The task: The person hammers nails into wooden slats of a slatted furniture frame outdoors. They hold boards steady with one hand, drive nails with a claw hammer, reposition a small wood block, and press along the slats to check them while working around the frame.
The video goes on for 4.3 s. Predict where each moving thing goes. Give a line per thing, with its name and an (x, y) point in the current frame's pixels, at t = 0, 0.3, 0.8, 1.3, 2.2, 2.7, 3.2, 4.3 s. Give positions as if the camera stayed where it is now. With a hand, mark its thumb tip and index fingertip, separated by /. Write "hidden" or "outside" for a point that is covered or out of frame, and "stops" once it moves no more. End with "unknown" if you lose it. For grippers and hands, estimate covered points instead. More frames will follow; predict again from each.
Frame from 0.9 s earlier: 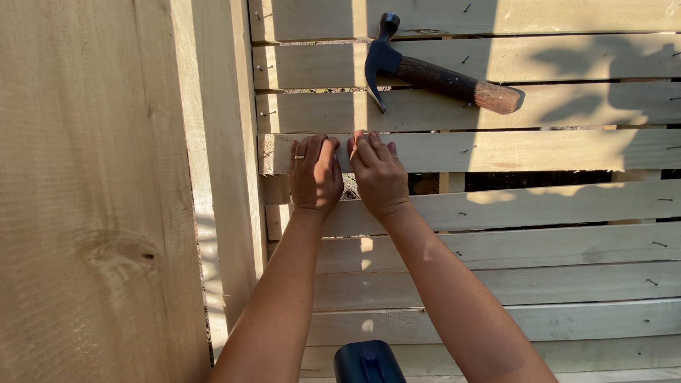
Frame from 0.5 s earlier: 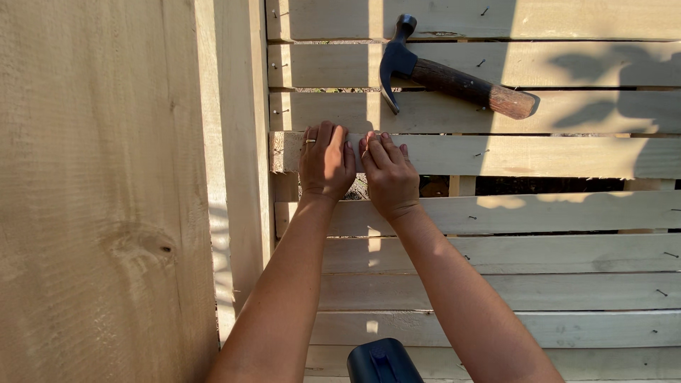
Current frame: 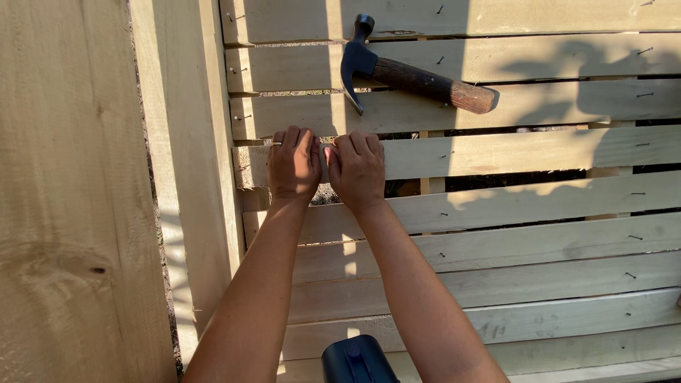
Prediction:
long pale wooden slat: (450, 155) (445, 158) (437, 164) (437, 165) (436, 170) (436, 168) (439, 163) (434, 157)
left hand: (316, 141)/(311, 139) (315, 146)/(312, 144) (324, 163)/(314, 156) (325, 165)/(316, 151) (323, 161)/(316, 157) (326, 164)/(315, 161) (326, 172)/(318, 169) (324, 169)/(317, 159)
right hand: (326, 148)/(334, 139) (326, 150)/(334, 145) (329, 159)/(336, 151) (333, 166)/(337, 156) (329, 161)/(336, 157) (330, 164)/(338, 157) (333, 172)/(338, 163) (332, 169)/(337, 166)

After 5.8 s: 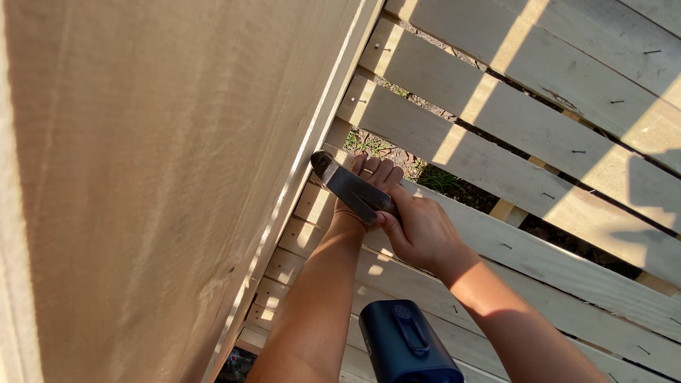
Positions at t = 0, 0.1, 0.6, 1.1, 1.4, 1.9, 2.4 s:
claw hammer with wooden handle: (378, 202) (370, 192) (367, 180) (413, 222) (376, 211) (356, 217) (359, 205)
left hand: (397, 196)/(394, 180) (393, 197)/(389, 183) (393, 192)/(391, 181) (400, 183)/(400, 156) (344, 217)/(341, 188) (332, 214)/(329, 201) (321, 226)/(318, 212)
right hand: (373, 207)/(386, 202) (373, 207)/(389, 204) (370, 194)/(386, 200) (403, 239)/(396, 245) (365, 234)/(373, 236) (334, 225)/(351, 229) (340, 212)/(358, 208)

